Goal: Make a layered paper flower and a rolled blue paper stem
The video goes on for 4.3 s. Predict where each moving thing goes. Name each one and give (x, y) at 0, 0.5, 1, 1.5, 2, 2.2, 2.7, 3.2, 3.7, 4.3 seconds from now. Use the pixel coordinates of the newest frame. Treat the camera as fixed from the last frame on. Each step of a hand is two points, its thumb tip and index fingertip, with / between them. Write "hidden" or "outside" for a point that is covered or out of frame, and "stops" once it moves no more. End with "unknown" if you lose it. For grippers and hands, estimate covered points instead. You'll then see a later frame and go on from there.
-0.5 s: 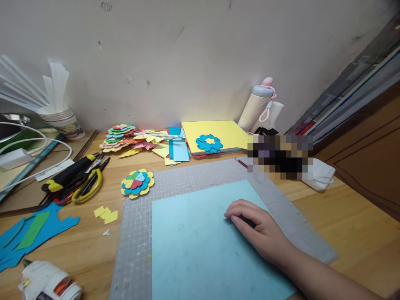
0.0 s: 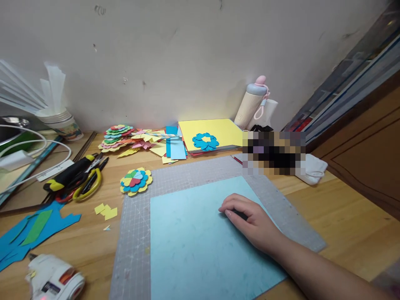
light blue paper sheet: (206, 242) (206, 242) (206, 242) (222, 245) (232, 254) (216, 229) (225, 228) stops
thin wooden stick: hidden hidden (243, 247) (267, 223) (283, 212) (257, 196) outside (227, 280) stops
right hand: (227, 210)/(221, 215) (241, 256)/(221, 248) (269, 265)/(253, 254) (292, 243)/(276, 229) (307, 227)/(294, 217) (278, 210)/(265, 205) (249, 292)/(240, 299) outside outside outside

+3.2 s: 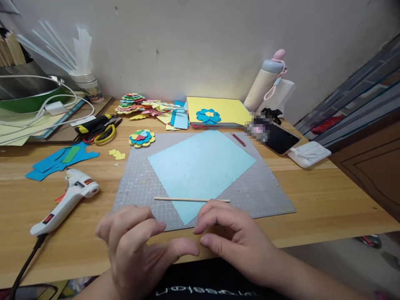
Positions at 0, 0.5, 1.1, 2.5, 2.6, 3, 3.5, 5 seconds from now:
left hand: (192, 236)/(163, 229) (191, 228)/(174, 212) (194, 246)/(158, 233) outside/(155, 249) outside/(159, 247) outside/(170, 254) (184, 279)/(174, 254) (123, 178)/(160, 177)
right hand: (200, 234)/(197, 236) (197, 242)/(196, 250) (195, 245)/(200, 252) (266, 202)/(257, 213) (255, 226)/(244, 225) (197, 287)/(184, 282) outside (210, 191)/(212, 202)

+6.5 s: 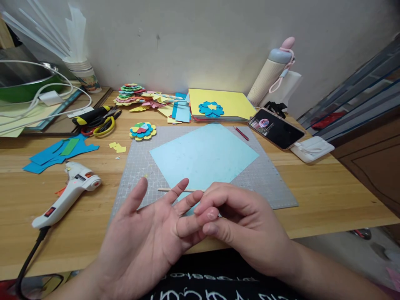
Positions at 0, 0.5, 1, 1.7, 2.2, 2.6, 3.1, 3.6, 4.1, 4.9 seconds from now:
thin wooden stick: (191, 191) (191, 191) (191, 191) (191, 191) (191, 191) (191, 191) (191, 191) (191, 191) (191, 191) (194, 203)
left hand: (157, 178)/(188, 180) (110, 188)/(168, 170) (108, 194)/(165, 170) (156, 180)/(182, 182) (135, 199)/(146, 194) (167, 224)/(180, 195) (148, 188)/(165, 175) (147, 168)/(173, 167) (209, 213)/(185, 163) (187, 219)/(186, 204)
right hand: (199, 227)/(199, 222) (215, 231)/(197, 217) (215, 212)/(195, 213) (274, 230)/(201, 207) (210, 208)/(204, 213) unknown

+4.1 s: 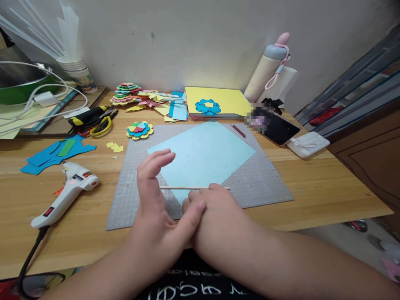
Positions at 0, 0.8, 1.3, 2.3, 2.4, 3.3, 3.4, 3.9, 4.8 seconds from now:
light blue paper sheet: (201, 159) (201, 159) (201, 159) (198, 161) (198, 161) (197, 160) (196, 160) (194, 159) (193, 159)
thin wooden stick: (194, 188) (191, 199) (193, 208) (192, 209) (193, 209) (190, 206) (189, 206) (188, 207) (185, 206)
left hand: (203, 208)/(179, 160) (184, 215)/(183, 201) (194, 220)/(187, 192) (189, 212)/(188, 217) (189, 214)/(190, 215) (182, 203)/(184, 206) stops
right hand: (176, 228)/(184, 234) (202, 198)/(202, 203) (208, 207)/(204, 210) (207, 206)/(196, 212) (206, 207)/(195, 213) (199, 207)/(194, 207) (195, 208)/(191, 208) (195, 207)/(192, 211) (195, 212)/(185, 211)

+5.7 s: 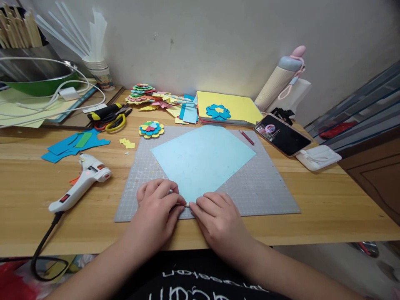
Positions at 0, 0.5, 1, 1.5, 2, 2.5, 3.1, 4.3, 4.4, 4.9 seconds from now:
light blue paper sheet: (202, 161) (202, 161) (202, 162) (202, 161) (203, 160) (204, 157) (206, 154) (208, 148) stops
thin wooden stick: (188, 205) (188, 205) (188, 204) (192, 201) (194, 196) (192, 189) hidden hidden hidden hidden
left hand: (180, 203)/(184, 208) (180, 204)/(185, 208) (181, 204)/(187, 204) (181, 215)/(190, 209) (188, 207)/(192, 194) (187, 198)/(191, 176) (188, 177)/(191, 158) (189, 146)/(188, 132) (189, 144)/(187, 129) (187, 138)/(186, 121)
right hand: (195, 210)/(190, 209) (194, 208)/(194, 215) (194, 210)/(188, 202) (201, 217)/(191, 197) (193, 220)/(188, 191) (191, 204)/(189, 178) (189, 177)/(189, 158) (190, 147)/(187, 131) (189, 145)/(187, 130) (198, 136)/(191, 123)

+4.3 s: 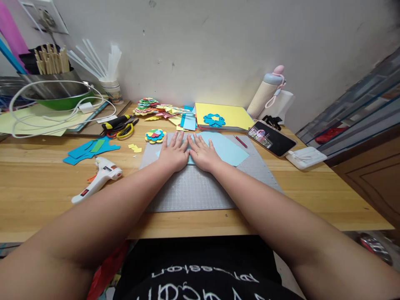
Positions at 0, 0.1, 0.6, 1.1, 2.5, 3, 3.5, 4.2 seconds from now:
light blue paper sheet: (206, 151) (206, 150) (206, 148) (205, 148) (201, 179) (208, 175) stops
white hot glue gun: (100, 178) (100, 178) (100, 178) (100, 178) hidden (192, 170) (206, 167) (197, 172)
left hand: (190, 150)/(188, 137) (190, 148)/(187, 135) (188, 143)/(186, 128) (187, 143)/(186, 128) unknown
right hand: (190, 150)/(188, 137) (190, 149)/(188, 135) (197, 140)/(191, 129) (200, 160)/(198, 162) (208, 193)/(202, 201) stops

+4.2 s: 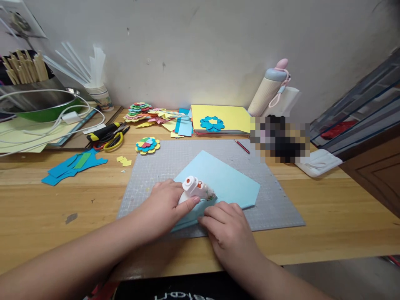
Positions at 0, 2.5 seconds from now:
light blue paper sheet: (208, 192) (200, 197)
white hot glue gun: (193, 192) (72, 185)
left hand: (201, 198)/(194, 205) (77, 195)/(69, 195)

